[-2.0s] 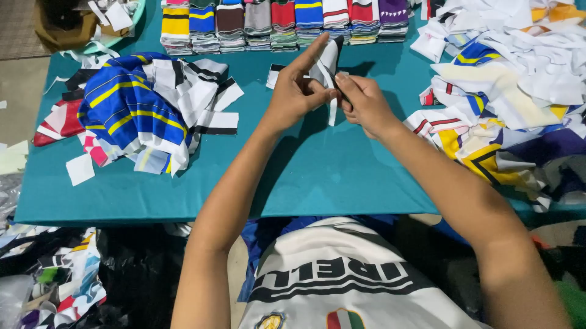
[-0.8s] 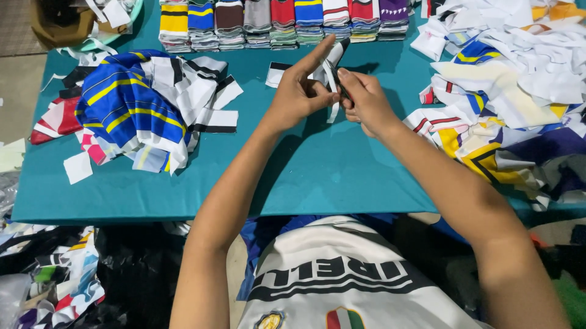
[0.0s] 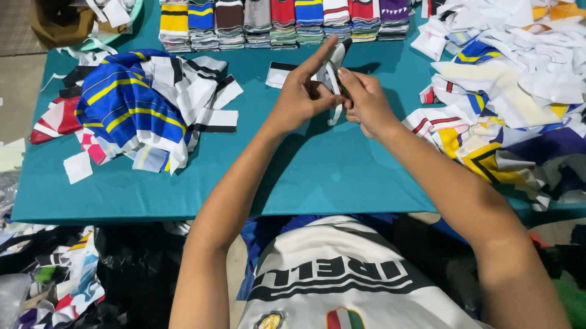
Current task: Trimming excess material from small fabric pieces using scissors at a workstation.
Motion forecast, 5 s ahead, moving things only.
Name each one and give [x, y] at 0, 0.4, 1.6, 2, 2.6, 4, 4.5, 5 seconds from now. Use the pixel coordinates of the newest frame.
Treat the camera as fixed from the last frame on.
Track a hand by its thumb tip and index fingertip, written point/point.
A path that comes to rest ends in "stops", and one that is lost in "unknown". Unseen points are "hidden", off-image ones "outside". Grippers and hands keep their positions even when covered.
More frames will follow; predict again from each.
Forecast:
white fabric piece with black edge: [333, 66] [334, 66] [330, 59] [337, 71] [339, 83] [339, 88] [342, 92] [345, 93]
red-handled thread snips: [341, 82] [340, 78] [342, 79] [366, 62] [371, 69] [366, 65] [367, 68] [376, 59]
left hand: [344, 96]/[335, 37] [344, 99]/[336, 38] [340, 93]/[325, 31] [346, 108]/[334, 34] [300, 53]/[308, 41] [329, 75]/[335, 54] [334, 81]/[338, 57] [343, 90]/[338, 47]
right hand: [340, 71]/[339, 91] [342, 68]/[342, 92] [344, 67]/[342, 91] [344, 65]/[349, 62] [352, 98]/[365, 102] [342, 78]/[344, 70] [342, 83]/[345, 76] [352, 68]/[354, 62]

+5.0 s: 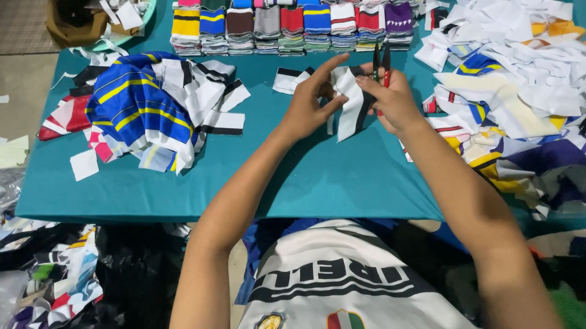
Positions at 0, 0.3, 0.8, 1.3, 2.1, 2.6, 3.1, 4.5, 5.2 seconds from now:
white fabric piece with black edge: [351, 101] [352, 95] [337, 99] [354, 94] [354, 94] [353, 91] [333, 86] [332, 75] [336, 77]
red-handled thread snips: [382, 69] [378, 70] [367, 78] [375, 72] [375, 74] [379, 65] [360, 78] [342, 91] [344, 93]
left hand: [349, 97]/[346, 56] [340, 83]/[342, 51] [333, 79]/[338, 65] [338, 90]/[339, 61] [333, 82]/[338, 56] [333, 78]/[338, 59] [322, 79]/[330, 52] [336, 87]/[327, 40] [342, 94]/[337, 46]
right hand: [358, 77]/[360, 71] [355, 83]/[352, 71] [344, 91]/[353, 89] [355, 88]/[356, 81] [357, 92]/[349, 81] [362, 78]/[353, 61] [358, 73]/[344, 76] [343, 85]/[336, 94] [344, 84]/[341, 96]

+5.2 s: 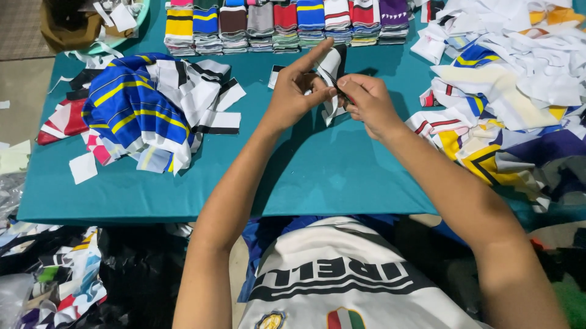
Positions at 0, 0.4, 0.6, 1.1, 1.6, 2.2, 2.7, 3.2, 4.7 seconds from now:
white fabric piece with black edge: [331, 73] [331, 73] [332, 74] [334, 74] [335, 75] [336, 73] [336, 74] [337, 73] [322, 61]
red-handled thread snips: [340, 90] [340, 90] [340, 90] [343, 91] [345, 92] [347, 92] [346, 91] [344, 90] [354, 91]
left hand: [337, 90]/[330, 42] [337, 91]/[329, 41] [337, 93]/[332, 43] [340, 99]/[337, 44] [341, 99]/[337, 45] [337, 99]/[338, 44] [342, 100]/[336, 42] [342, 101]/[337, 42] [326, 82]/[300, 24]
right hand: [340, 81]/[336, 92] [340, 80]/[337, 92] [340, 81]/[336, 92] [341, 80]/[339, 92] [341, 79]/[342, 93] [342, 78]/[339, 91] [344, 79]/[344, 93] [342, 79]/[339, 93] [334, 97]/[345, 98]

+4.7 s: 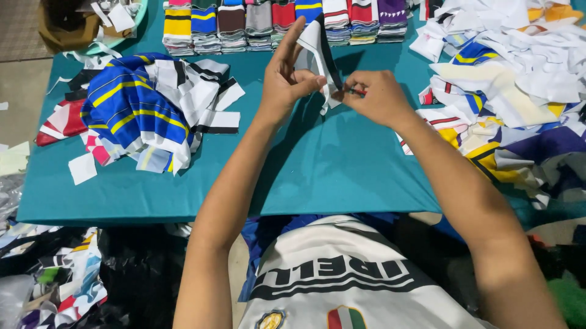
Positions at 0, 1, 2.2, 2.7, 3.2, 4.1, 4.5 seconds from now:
white fabric piece with black edge: [320, 60] [356, 82] [339, 101] [346, 74] [352, 94] [357, 82] [353, 79]
red-handled thread snips: [353, 90] [388, 70] [360, 77] [377, 62] [376, 71] [389, 57] [386, 55]
left hand: [325, 81]/[299, 23] [289, 55]/[285, 44] [325, 72]/[333, 62] [314, 68]/[318, 43] [321, 78]/[343, 58] [331, 81]/[339, 59] [319, 70]/[320, 47]
right hand: [333, 96]/[344, 97] [367, 92]/[349, 86] [339, 92]/[337, 90] [350, 71]/[352, 67] [352, 89]/[342, 82] [360, 67]/[354, 59] [359, 65]/[355, 56]

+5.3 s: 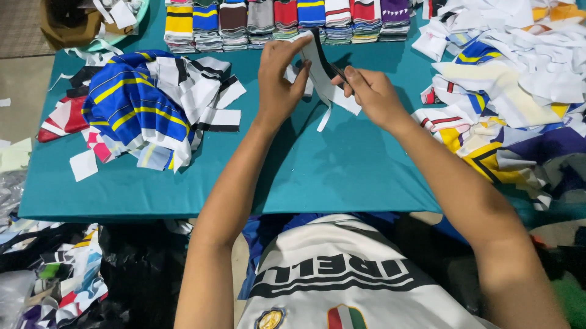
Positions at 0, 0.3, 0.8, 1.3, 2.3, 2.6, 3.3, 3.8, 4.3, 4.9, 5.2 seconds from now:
white fabric piece with black edge: [324, 75] [322, 72] [331, 64] [335, 63] [339, 62] [334, 62] [339, 64] stops
left hand: [310, 60]/[309, 39] [315, 65]/[318, 42] [332, 80]/[329, 44] [339, 85]/[330, 39] [345, 92]/[337, 38] [343, 90]/[333, 36] [349, 99]/[341, 40] [348, 101]/[335, 36] [349, 100]/[335, 36] [345, 97]/[330, 35] [348, 102]/[339, 39]
right hand: [348, 68]/[332, 84] [347, 70]/[327, 83] [342, 75]/[340, 94] [341, 75]/[339, 92] [345, 71]/[348, 93] stops

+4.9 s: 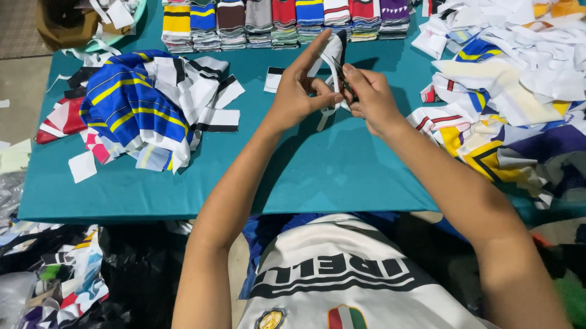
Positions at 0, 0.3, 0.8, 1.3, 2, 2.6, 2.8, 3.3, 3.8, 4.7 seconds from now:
white fabric piece with black edge: [333, 60] [337, 61] [336, 60] [337, 60] [337, 61] [337, 63] [338, 65] [339, 64] [332, 63] [328, 81]
red-handled thread snips: [344, 79] [344, 79] [344, 79] [344, 78] [344, 79] [345, 78] [345, 77] [345, 78] [344, 78] [367, 94]
left hand: [342, 96]/[326, 34] [346, 101]/[336, 38] [344, 100]/[332, 34] [345, 101]/[333, 34] [345, 100]/[334, 36] [346, 105]/[338, 36] [346, 107]/[339, 38] [346, 106]/[339, 39] [341, 95]/[327, 32] [296, 52]/[301, 40]
right hand: [345, 67]/[346, 92] [344, 68]/[345, 91] [344, 69]/[347, 92] [345, 67]/[347, 92] [345, 67]/[346, 93] [346, 66]/[345, 90] [347, 66]/[348, 90] [346, 66]/[348, 91] [346, 66]/[340, 89] [352, 118]/[343, 117]

